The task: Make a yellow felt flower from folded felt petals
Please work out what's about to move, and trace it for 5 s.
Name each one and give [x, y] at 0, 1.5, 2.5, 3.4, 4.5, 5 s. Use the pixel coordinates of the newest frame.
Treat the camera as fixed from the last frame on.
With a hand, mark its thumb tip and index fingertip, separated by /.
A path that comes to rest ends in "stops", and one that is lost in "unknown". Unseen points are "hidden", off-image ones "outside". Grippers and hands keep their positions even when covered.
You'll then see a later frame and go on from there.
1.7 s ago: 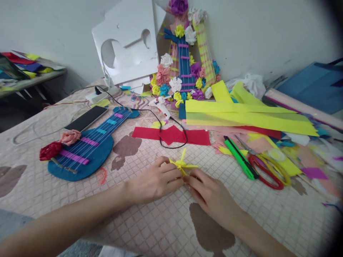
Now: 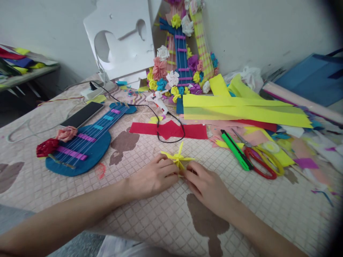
left hand: [178, 178]/[174, 182] [175, 174]/[173, 177] [174, 172]/[174, 174] stops
right hand: [189, 180]/[184, 179] [184, 177]/[181, 178] [184, 175]/[181, 177] stops

